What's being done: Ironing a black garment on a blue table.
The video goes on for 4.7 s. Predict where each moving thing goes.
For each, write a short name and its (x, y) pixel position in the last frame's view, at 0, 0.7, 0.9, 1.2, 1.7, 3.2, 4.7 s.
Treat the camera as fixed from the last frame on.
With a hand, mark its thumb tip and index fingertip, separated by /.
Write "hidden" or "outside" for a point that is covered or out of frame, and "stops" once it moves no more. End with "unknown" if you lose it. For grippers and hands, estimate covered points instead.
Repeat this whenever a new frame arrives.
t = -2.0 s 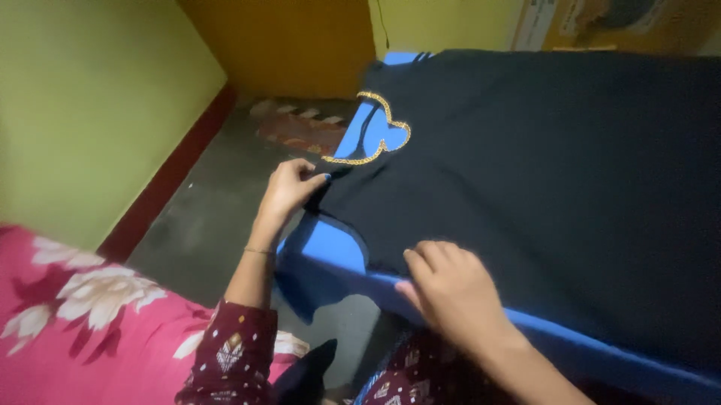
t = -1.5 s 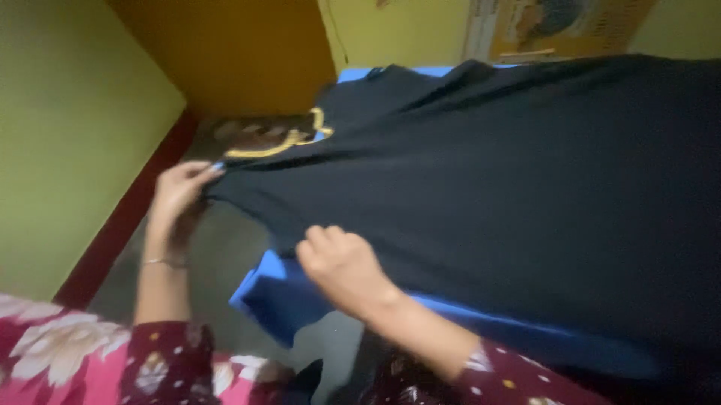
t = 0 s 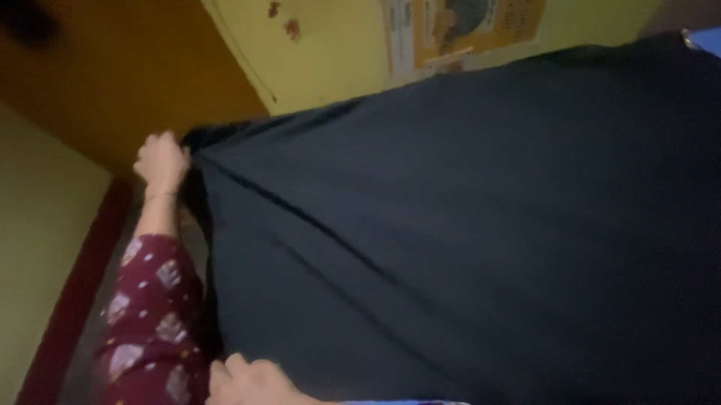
black garment with gold trim: (462, 236) (442, 216) (429, 210) (409, 208) (399, 218) (446, 212) (405, 176)
left hand: (190, 147)/(172, 138) (288, 365)/(289, 328) (262, 347)/(262, 322) (232, 330)/(242, 311) (185, 359)/(196, 333) (572, 318)/(598, 280) (510, 69)/(507, 48)
right hand: (232, 403)/(242, 390) (496, 374)/(488, 321) (483, 354)/(469, 313) (445, 333)/(428, 309) (447, 358)/(423, 324) outside (585, 56)/(598, 47)

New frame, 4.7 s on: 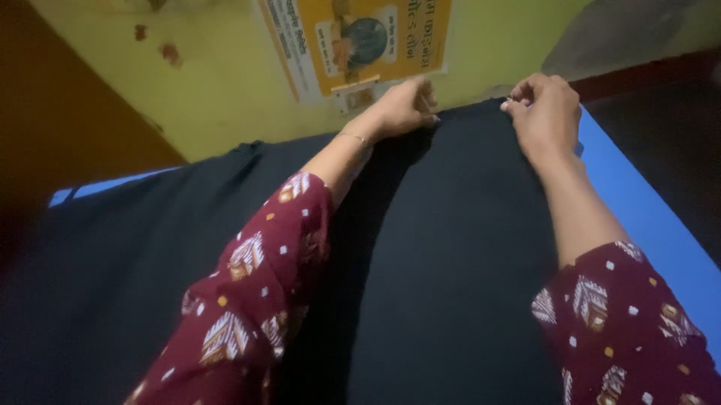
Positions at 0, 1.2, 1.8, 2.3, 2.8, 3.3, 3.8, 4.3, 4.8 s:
black garment with gold trim: (315, 270) (326, 278) (338, 282) (347, 289) (361, 232) stops
black clothes iron: hidden hidden hidden hidden hidden hidden outside outside (584, 341)
left hand: (434, 120)/(429, 98) (467, 113)/(476, 97) (486, 125)/(488, 106) (475, 115)/(482, 96) (563, 253)/(567, 220) (623, 274)/(610, 220) outside outside (264, 303)/(277, 275)
right hand: (507, 107)/(519, 98) (508, 132)/(520, 102) (513, 132)/(515, 112) (608, 308)/(603, 258) (714, 380)/(701, 331) outside outside outside (578, 324)/(576, 314)

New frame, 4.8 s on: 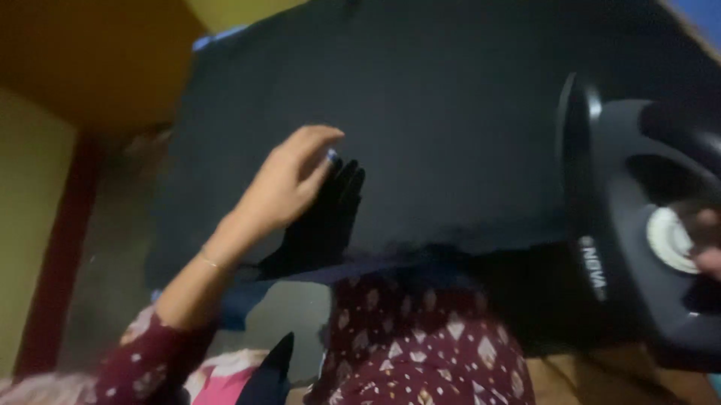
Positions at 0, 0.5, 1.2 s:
black clothes iron: (642, 219) (443, 204) (457, 195)
left hand: (328, 162)/(340, 136) (296, 200)/(293, 164) (293, 188)/(289, 151)
right hand: (641, 202)/(638, 195) (442, 180)/(456, 163) (460, 168)/(475, 160)

